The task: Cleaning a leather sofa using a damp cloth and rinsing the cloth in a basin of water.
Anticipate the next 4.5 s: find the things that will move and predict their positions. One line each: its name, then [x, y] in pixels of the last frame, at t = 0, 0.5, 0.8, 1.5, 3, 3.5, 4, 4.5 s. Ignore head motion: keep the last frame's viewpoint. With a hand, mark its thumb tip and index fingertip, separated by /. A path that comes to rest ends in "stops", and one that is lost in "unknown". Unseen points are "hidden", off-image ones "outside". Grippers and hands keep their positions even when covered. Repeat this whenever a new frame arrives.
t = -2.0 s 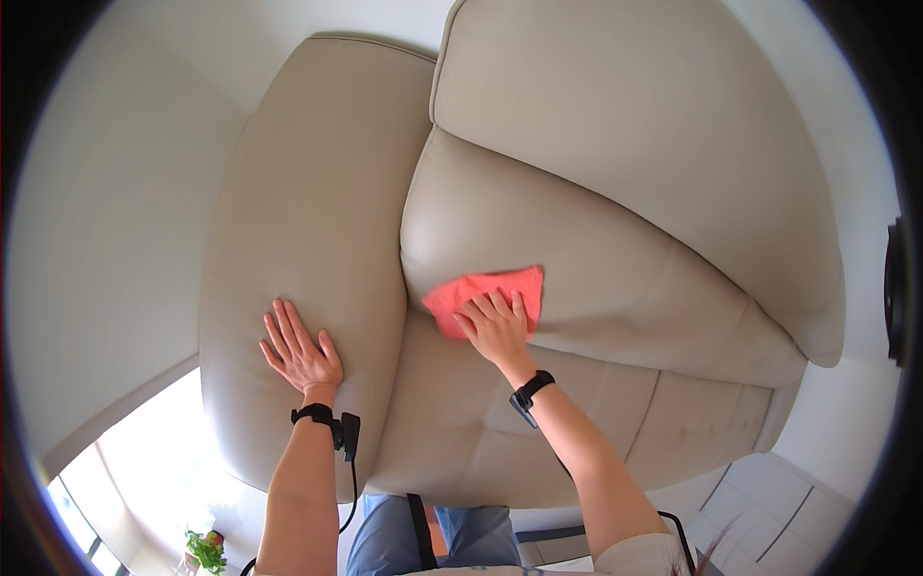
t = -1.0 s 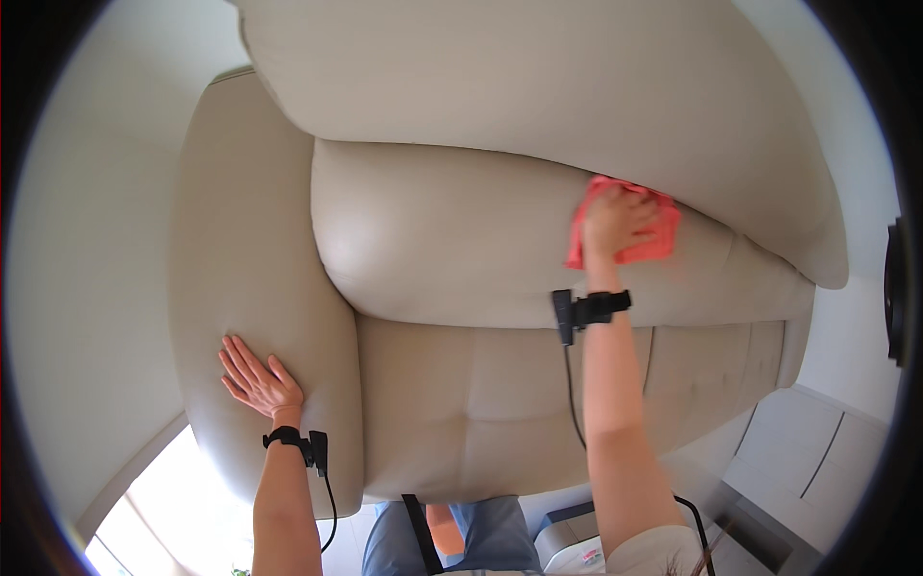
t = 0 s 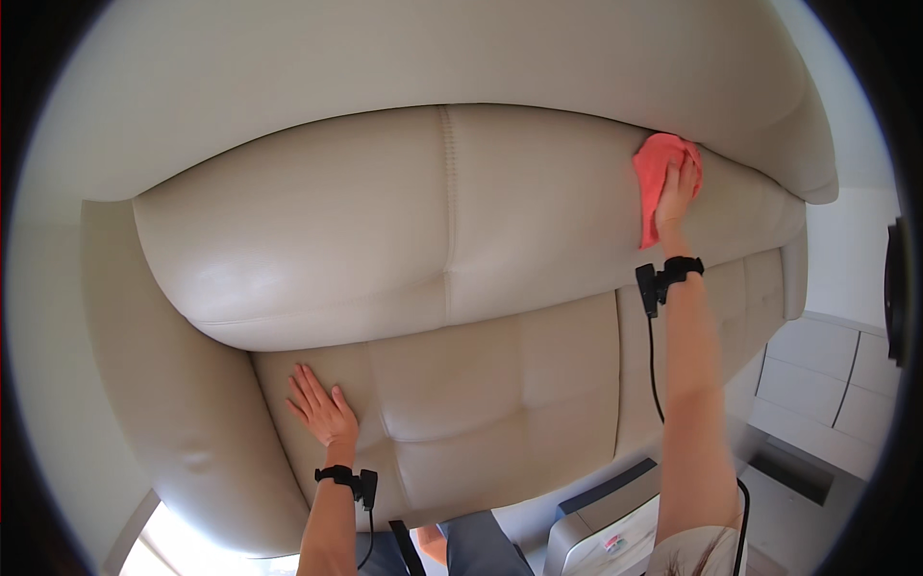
coral pink cloth: [663, 176] [642, 263] [616, 289] [588, 282] [488, 303] [641, 223] [286, 217] [232, 293]
right hand: [667, 156]/[684, 149] [666, 241]/[674, 224] [641, 264]/[632, 247] [606, 260]/[601, 249] [473, 299]/[490, 298] [652, 204]/[663, 190] [254, 234]/[249, 188] [226, 329]/[211, 305]

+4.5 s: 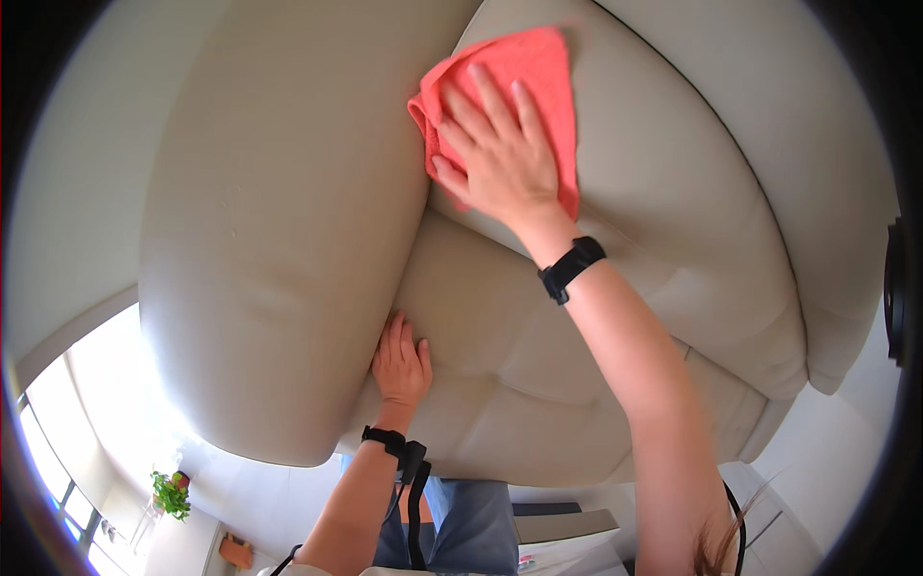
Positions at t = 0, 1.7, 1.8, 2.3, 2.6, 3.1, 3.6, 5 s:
coral pink cloth: [499, 120] [578, 265] [568, 265] [475, 262] [630, 391] [636, 347] [656, 349] [589, 442]
left hand: [420, 338]/[410, 317] [414, 327]/[400, 300] [412, 327]/[398, 300] [404, 325]/[384, 300] [412, 319]/[395, 291] [409, 312]/[392, 284] [408, 306]/[390, 279] [419, 292]/[400, 264]
right hand: [445, 145]/[450, 108] [618, 262]/[617, 275] [605, 261]/[597, 273] [551, 262]/[490, 225] [641, 409]/[612, 376] [624, 328]/[656, 333] [653, 321]/[679, 327] [581, 421]/[617, 424]

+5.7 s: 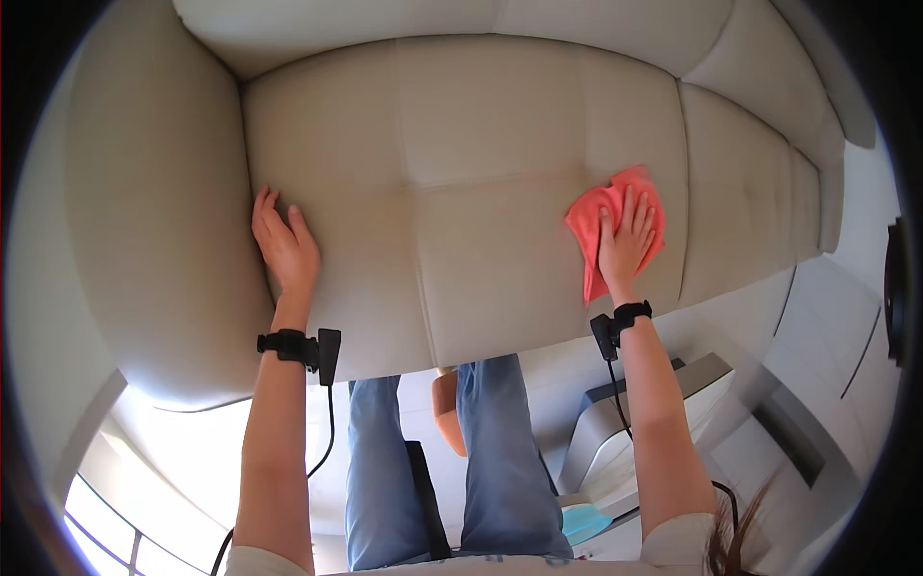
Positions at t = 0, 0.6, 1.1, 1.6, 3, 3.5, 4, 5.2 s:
coral pink cloth: [616, 228] [445, 235] [293, 115] [286, 165] [458, 301] [409, 184] [431, 220] [340, 355]
left hand: [291, 205]/[273, 190] [307, 314]/[287, 288] [313, 313]/[288, 285] [312, 301]/[288, 283] [330, 312]/[290, 301] [338, 318]/[298, 308] unknown
right hand: [593, 210]/[620, 185] [405, 252]/[396, 194] [248, 153]/[248, 87] [267, 224]/[242, 156] [420, 312]/[427, 278] [364, 194]/[377, 136] [396, 229]/[400, 160] [335, 368]/[304, 363]

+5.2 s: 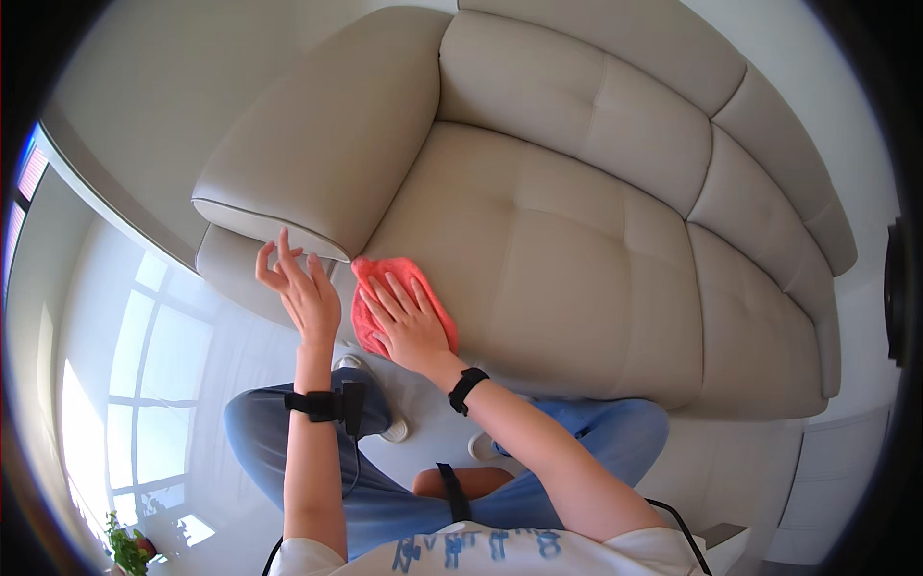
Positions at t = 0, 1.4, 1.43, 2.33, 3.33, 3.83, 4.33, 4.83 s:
coral pink cloth: [401, 305] [564, 344] [586, 349] [626, 382] [582, 411] [556, 412] [557, 403] [579, 426]
left hand: [315, 254]/[293, 225] [470, 267]/[472, 257] [480, 269]/[482, 259] [535, 292]/[531, 285] [523, 286]/[516, 275] [525, 287]/[519, 275] [525, 285]/[518, 274] [530, 290]/[524, 280]
right hand: [377, 329]/[370, 283] [547, 337]/[569, 313] [576, 342]/[599, 320] [634, 373]/[658, 393] [612, 412]/[602, 393] [576, 398]/[574, 376] [594, 383]/[586, 374] [595, 395]/[589, 384]

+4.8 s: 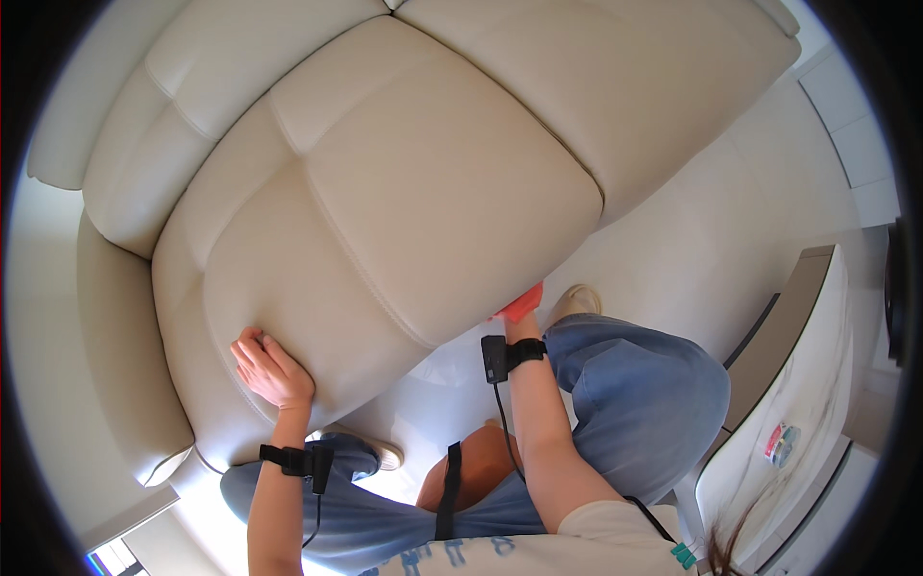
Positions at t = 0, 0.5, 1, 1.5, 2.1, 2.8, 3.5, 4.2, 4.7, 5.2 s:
coral pink cloth: [522, 302] [529, 282] [494, 325] [434, 352] [450, 345] [416, 361] [428, 370] [379, 392] [461, 323] [546, 273]
left hand: [256, 339]/[248, 332] [256, 340]/[247, 332] [261, 340]/[251, 332] [261, 330]/[254, 324] [262, 340]/[253, 332] [268, 326]/[261, 321] [234, 371]/[234, 381] [236, 366]/[234, 373] [234, 365]/[232, 370] [231, 373]/[230, 379]
right hand: [504, 260]/[492, 253] [559, 233]/[548, 222] [499, 281]/[480, 266] [440, 296]/[418, 283] [456, 299]/[433, 293] [400, 314]/[372, 309] [388, 331]/[373, 331] [351, 330]/[321, 356] [460, 270]/[440, 249] [540, 228]/[518, 214]

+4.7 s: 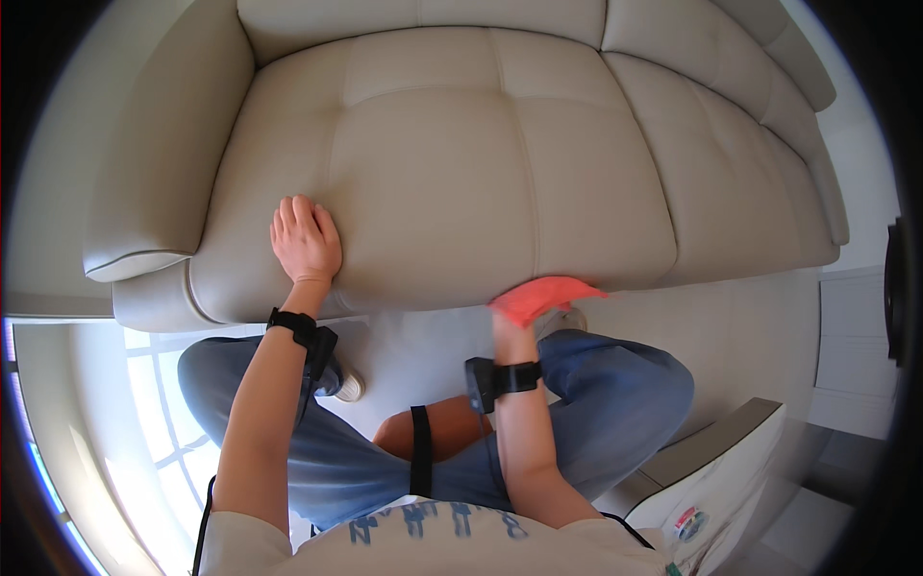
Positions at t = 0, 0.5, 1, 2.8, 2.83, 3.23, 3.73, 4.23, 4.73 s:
coral pink cloth: [542, 297] [598, 303] [575, 315] [304, 260] [293, 263] [249, 267] [329, 294] [366, 304] [373, 317]
left hand: [319, 202]/[312, 206] [310, 207]/[302, 212] [304, 212]/[298, 216] [103, 253]/[101, 250] [99, 252]/[96, 249] [145, 177]/[151, 187] [151, 187]/[159, 201] [152, 177]/[161, 192] [146, 189]/[154, 202]
right hand: [576, 257]/[558, 234] [615, 268]/[601, 250] [589, 270]/[576, 255] [289, 284]/[262, 257] [278, 289]/[249, 263] [243, 300]/[209, 289] [327, 310]/[289, 313] [382, 305]/[360, 297] [376, 312]/[360, 310]

